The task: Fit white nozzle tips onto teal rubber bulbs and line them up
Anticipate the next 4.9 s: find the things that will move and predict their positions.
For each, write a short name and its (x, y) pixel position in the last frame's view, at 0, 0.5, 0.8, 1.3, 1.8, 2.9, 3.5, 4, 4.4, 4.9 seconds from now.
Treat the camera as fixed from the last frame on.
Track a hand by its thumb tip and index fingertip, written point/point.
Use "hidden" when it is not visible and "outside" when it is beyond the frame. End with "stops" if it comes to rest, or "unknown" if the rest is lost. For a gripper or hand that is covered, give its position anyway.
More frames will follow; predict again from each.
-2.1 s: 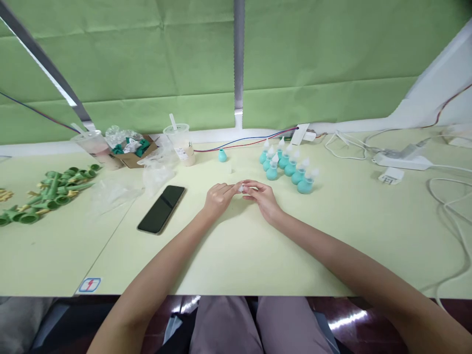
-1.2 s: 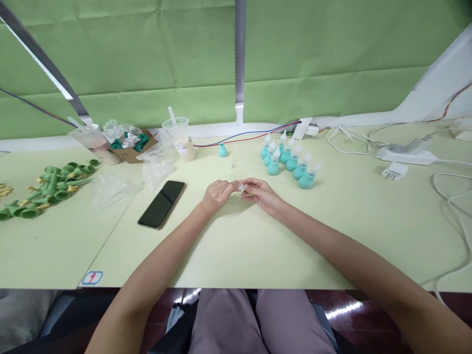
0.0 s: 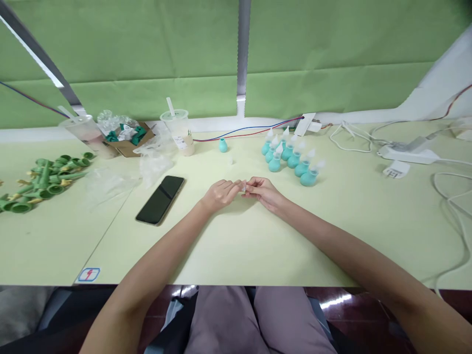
white nozzle tip: (243, 187) (243, 185) (243, 180) (248, 177) (249, 180) stops
small white plastic plug: (232, 161) (232, 161) (232, 161) (232, 161) (232, 161) (215, 160) (204, 166) (207, 168) (213, 170) (226, 176)
left hand: (239, 188)/(243, 188) (239, 185)/(241, 184) (240, 183)/(245, 178) (232, 174)/(229, 160) (214, 171)/(216, 164) (212, 172)/(209, 161) (207, 168)/(208, 162) (211, 170)/(212, 165) (213, 165)/(212, 163) (228, 173)/(230, 178)
right hand: (245, 187)/(248, 188) (244, 184)/(245, 184) (245, 181)/(242, 179) (247, 179)/(249, 176) (249, 182)/(248, 182) (216, 162)/(215, 160) (239, 147)/(236, 145) (238, 150)/(236, 151) (226, 154)/(225, 155) (234, 174)/(230, 173)

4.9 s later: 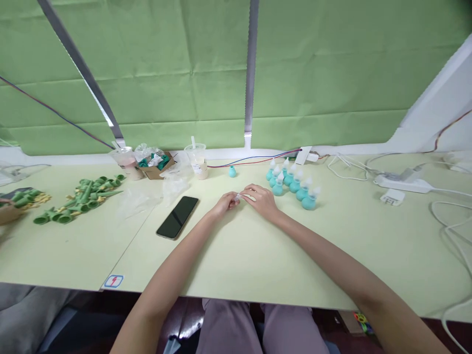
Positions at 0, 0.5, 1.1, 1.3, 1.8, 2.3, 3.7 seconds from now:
white nozzle tip: (258, 204) (258, 204) (258, 204) (258, 204) (252, 209) (255, 194) (250, 199)
left hand: (238, 195)/(240, 199) (240, 195)/(239, 201) (243, 194)/(241, 198) (238, 191)/(236, 195) (235, 191)/(230, 195) (239, 193)/(234, 197) (247, 202)/(247, 203)
right hand: (243, 196)/(240, 195) (241, 196)/(240, 197) (246, 195)/(244, 187) (257, 196)/(258, 192) (257, 220)/(248, 209) (251, 197)/(248, 190) (251, 199)/(251, 202)

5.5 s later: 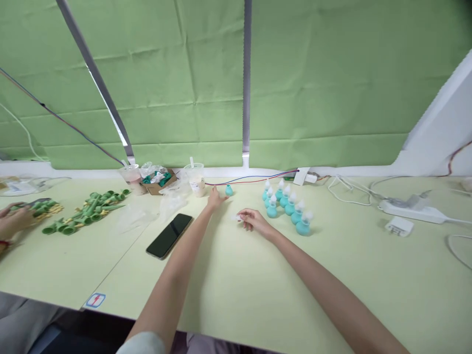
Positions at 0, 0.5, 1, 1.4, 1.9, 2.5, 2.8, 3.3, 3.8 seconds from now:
teal rubber bulb: (229, 191) (227, 200) (229, 220) (231, 222) (235, 227) (231, 214) (230, 214) (241, 217) (238, 219)
white nozzle tip: (240, 217) (245, 209) (238, 216) (238, 222) (240, 227) (233, 200) (231, 200) (246, 202) (239, 204)
right hand: (238, 216)/(237, 216) (245, 207)/(243, 211) (240, 215)/(237, 214) (238, 223)/(238, 222) (239, 228)/(240, 227) (231, 221)/(230, 207) (232, 220)/(230, 210) (236, 219)/(239, 215) (235, 222)/(239, 216)

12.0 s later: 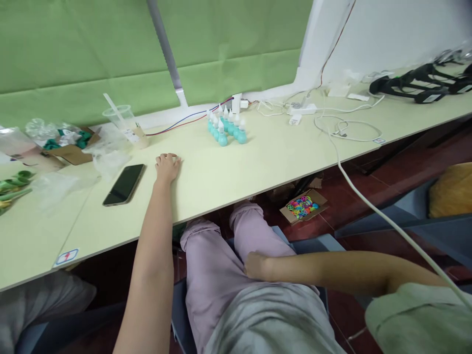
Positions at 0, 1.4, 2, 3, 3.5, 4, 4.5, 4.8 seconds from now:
right hand: (252, 275)/(254, 278) (272, 281)/(263, 280) (273, 279)/(267, 277) (264, 275)/(264, 276) (258, 275)/(260, 276) (259, 277)/(261, 278) (244, 275)/(242, 266) (240, 133)/(238, 129)

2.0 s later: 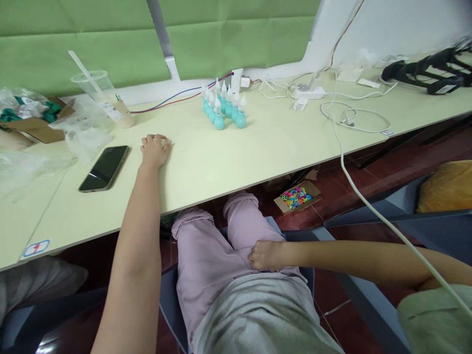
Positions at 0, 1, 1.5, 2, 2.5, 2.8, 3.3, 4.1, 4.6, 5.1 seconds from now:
teal rubber bulb: (240, 121) (240, 121) (240, 121) (240, 121) (240, 121) (240, 121) (237, 121) (174, 139) (153, 136) (161, 140)
white nozzle tip: (243, 103) (243, 103) (243, 103) (243, 103) (243, 103) (243, 103) (239, 105) (183, 132) (187, 133) (180, 144)
left hand: (170, 143)/(166, 139) (170, 143)/(167, 139) (169, 142)/(166, 139) (169, 140)/(166, 139) (168, 142)/(162, 138) (168, 142)/(163, 139) (168, 141)/(166, 137) (180, 139)/(181, 139) (156, 132)/(156, 132) (162, 142)/(154, 134)
right hand: (265, 270)/(260, 268) (258, 266)/(258, 267) (251, 267)/(253, 267) (252, 268)/(254, 269) (238, 270)/(236, 261) (240, 115)/(238, 110) (235, 113)/(235, 110) (181, 134)/(184, 133) (184, 135)/(181, 127) (178, 148)/(180, 143)

